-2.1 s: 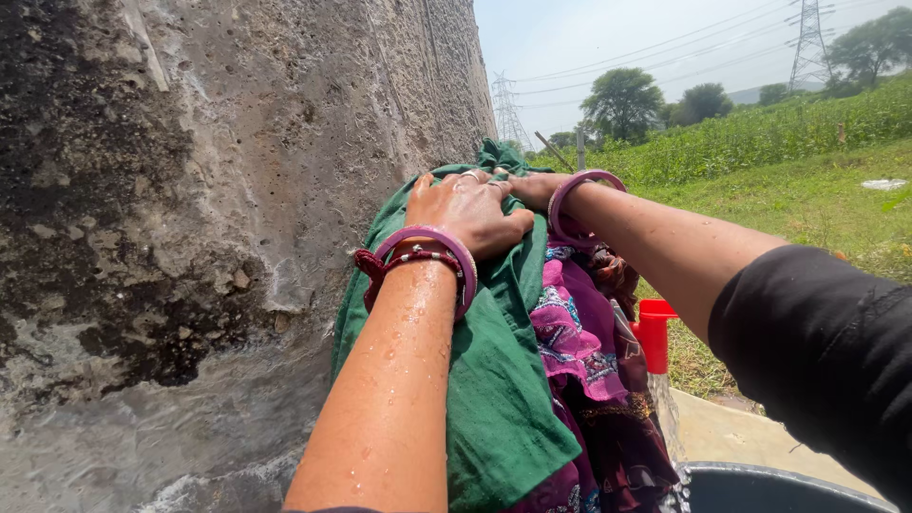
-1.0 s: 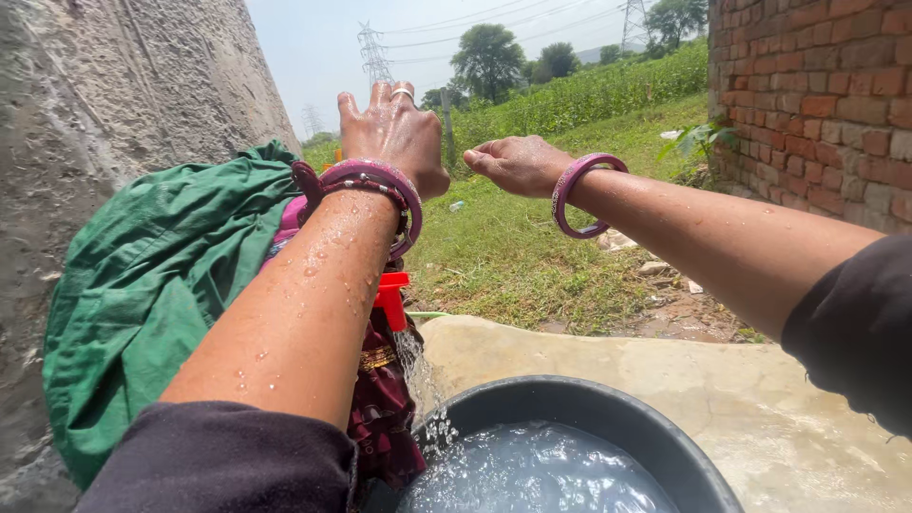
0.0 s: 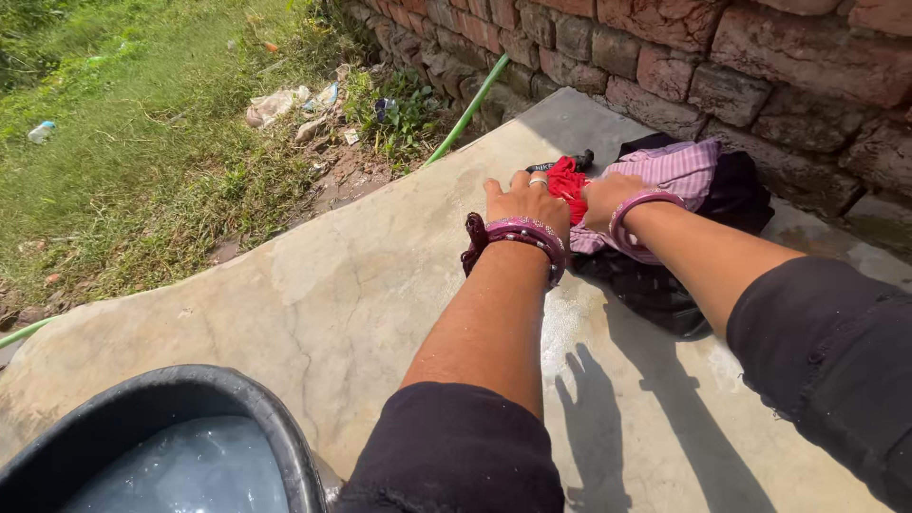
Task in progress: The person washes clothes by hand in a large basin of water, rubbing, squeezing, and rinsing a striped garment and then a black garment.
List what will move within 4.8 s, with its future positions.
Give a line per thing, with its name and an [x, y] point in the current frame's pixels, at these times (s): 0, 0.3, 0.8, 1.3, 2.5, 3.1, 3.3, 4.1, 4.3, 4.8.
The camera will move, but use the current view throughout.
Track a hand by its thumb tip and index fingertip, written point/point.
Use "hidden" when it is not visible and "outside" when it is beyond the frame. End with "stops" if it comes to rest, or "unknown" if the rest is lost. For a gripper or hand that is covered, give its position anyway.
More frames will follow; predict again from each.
pink-purple striped garment: [658, 178] [664, 187] [636, 192] [365, 222] outside outside [231, 464] [251, 471] [212, 500] outside
left hand: [552, 237]/[551, 214] [582, 274]/[583, 241] [516, 265]/[518, 230] [308, 76]/[296, 41] outside outside/[161, 492] outside/[245, 488] [234, 495]/[230, 469] [176, 490]/[156, 478] outside
right hand: [595, 218]/[584, 201] [650, 264]/[633, 241] [593, 193]/[602, 201] outside outside [268, 487]/[246, 448] [302, 480]/[260, 467] [285, 443]/[296, 426] [157, 414]/[170, 394] [35, 401]/[45, 353]

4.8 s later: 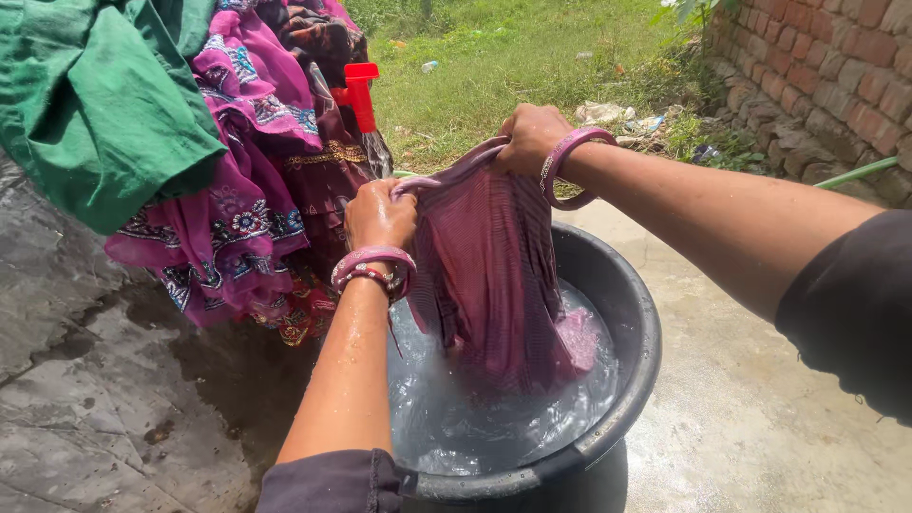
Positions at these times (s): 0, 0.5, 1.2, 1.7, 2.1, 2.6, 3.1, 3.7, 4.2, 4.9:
pink-purple striped garment: [492, 278] [469, 163] [486, 341] [451, 361] [460, 342] [469, 287] [443, 312] [458, 309] [441, 315] [459, 275]
left hand: [410, 192]/[407, 182] outside [468, 297]/[463, 289] [501, 333]/[502, 331] [487, 329]/[489, 328] [402, 176]/[422, 214] [344, 192]/[379, 177] [357, 182]/[399, 164] [355, 179]/[387, 170] [413, 182]/[404, 195]
right hand: [493, 168]/[502, 151] outside [514, 295]/[506, 280] [521, 330]/[516, 318] [537, 315]/[542, 306] [466, 182]/[461, 175] [375, 206]/[376, 183] [396, 186]/[386, 176] [392, 196]/[388, 184] [462, 186]/[472, 179]

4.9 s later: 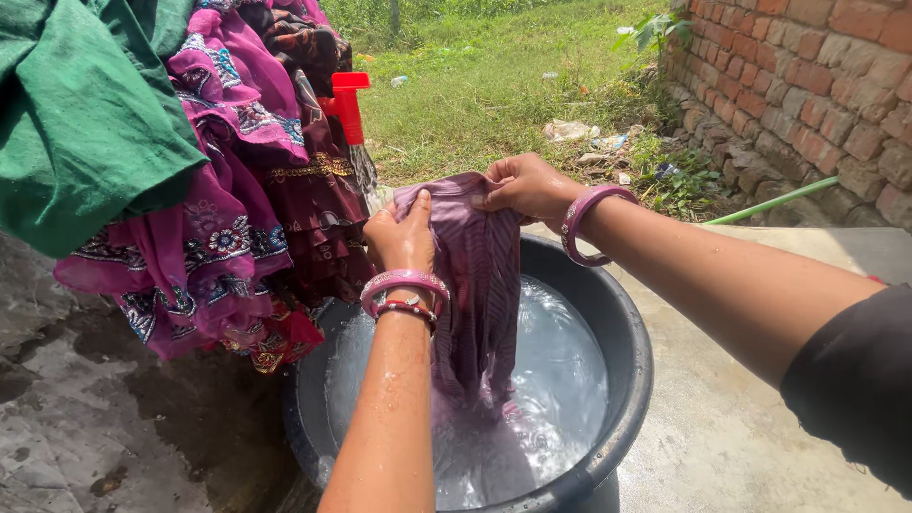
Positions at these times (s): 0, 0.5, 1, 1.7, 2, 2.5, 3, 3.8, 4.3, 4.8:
pink-purple striped garment: [470, 292] [483, 298] [471, 315] [473, 316] [466, 307] [474, 313] [469, 344] [479, 382] [468, 387] [471, 389]
left hand: [425, 197]/[413, 209] [425, 189]/[421, 202] [419, 189]/[419, 198] [430, 181]/[433, 184] [429, 188]/[426, 174] [443, 226]/[436, 217] [451, 229]/[446, 212] [462, 342]/[460, 316] [459, 346]/[456, 323] [471, 366]/[449, 304]
right hand: [475, 202]/[485, 195] [473, 211]/[479, 206] [463, 218]/[470, 213] [451, 242]/[459, 226] [465, 227]/[477, 215] [475, 210]/[465, 206] [452, 256]/[431, 220] [474, 332]/[466, 323] [478, 357]/[473, 343] [472, 337]/[477, 336]

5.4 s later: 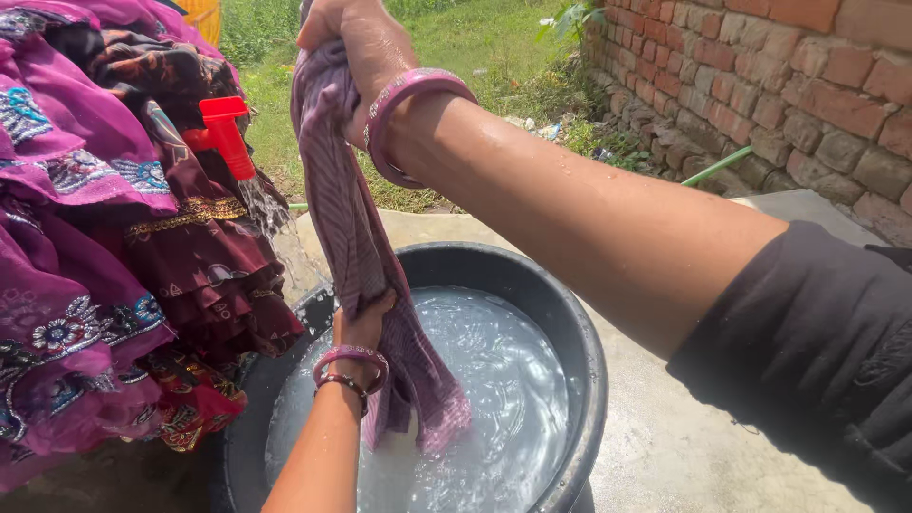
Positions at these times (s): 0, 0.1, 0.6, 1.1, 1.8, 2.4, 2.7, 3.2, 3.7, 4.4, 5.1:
pink-purple striped garment: [363, 264] [367, 271] [370, 346] [376, 361] [450, 384] [433, 375] [416, 336] [403, 320] [434, 359] [421, 382] [388, 331]
left hand: [391, 295]/[381, 294] [372, 294]/[366, 299] [282, 253]/[311, 256] [360, 326]/[345, 332] [388, 415]/[363, 376] [399, 341]/[370, 287] [332, 248]/[331, 247] [320, 219]/[305, 211] [403, 348]/[403, 333] [462, 422]/[464, 416] [287, 254]/[295, 258]
right hand: [311, 26]/[337, 35] [330, 80]/[336, 81] [303, 254]/[327, 272] [348, 253]/[366, 273] [433, 408]/[426, 405] [392, 315]/[385, 312] [429, 302]/[412, 263] [424, 244]/[420, 240] [441, 310]/[432, 297] [497, 383]/[498, 382] [371, 219]/[369, 225]

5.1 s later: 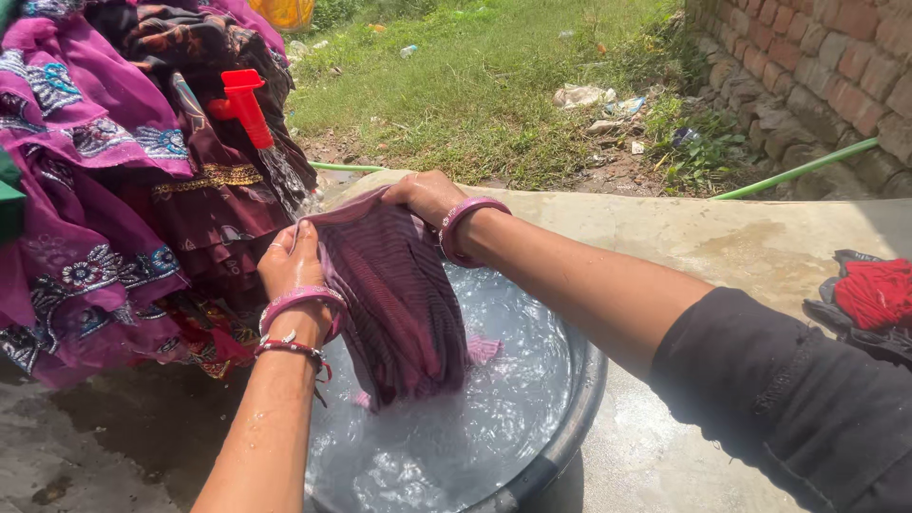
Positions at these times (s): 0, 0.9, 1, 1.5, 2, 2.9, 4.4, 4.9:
pink-purple striped garment: [396, 299] [370, 321] [370, 319] [366, 316] [363, 309] [364, 300] [356, 283] [365, 303]
left hand: [307, 217]/[316, 222] [307, 238]/[309, 223] [321, 246]/[311, 226] [305, 231]/[306, 231] [320, 239]/[303, 218] [319, 247]/[311, 218] [322, 231]/[320, 222] [325, 229]/[321, 219]
right hand: [389, 190]/[387, 196] [323, 193]/[316, 202] [317, 188]/[313, 195] [316, 240]/[303, 227] [330, 220]/[317, 207] [318, 222]/[306, 219] [323, 208]/[325, 206] [324, 227]/[334, 224]

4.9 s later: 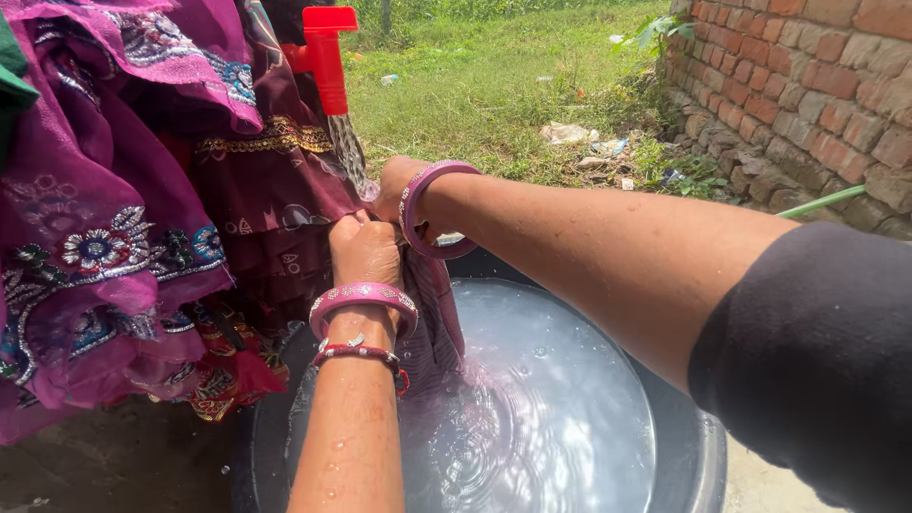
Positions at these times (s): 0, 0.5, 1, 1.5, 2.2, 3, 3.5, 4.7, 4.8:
left hand: [391, 228]/[389, 216] [390, 224]/[393, 211] [387, 225]/[383, 222] [393, 221]/[382, 221] [380, 228]/[374, 226] [382, 230]/[374, 225] [383, 232]/[374, 226] [382, 228]/[367, 198] [381, 230]/[369, 205]
right hand: [386, 227]/[394, 225] [373, 230]/[392, 229] [377, 221]/[389, 224] [375, 221]/[386, 222] [374, 224]/[376, 221] [376, 222]/[379, 223] [375, 222]/[377, 223] [354, 227]/[350, 217] [350, 225]/[347, 210]

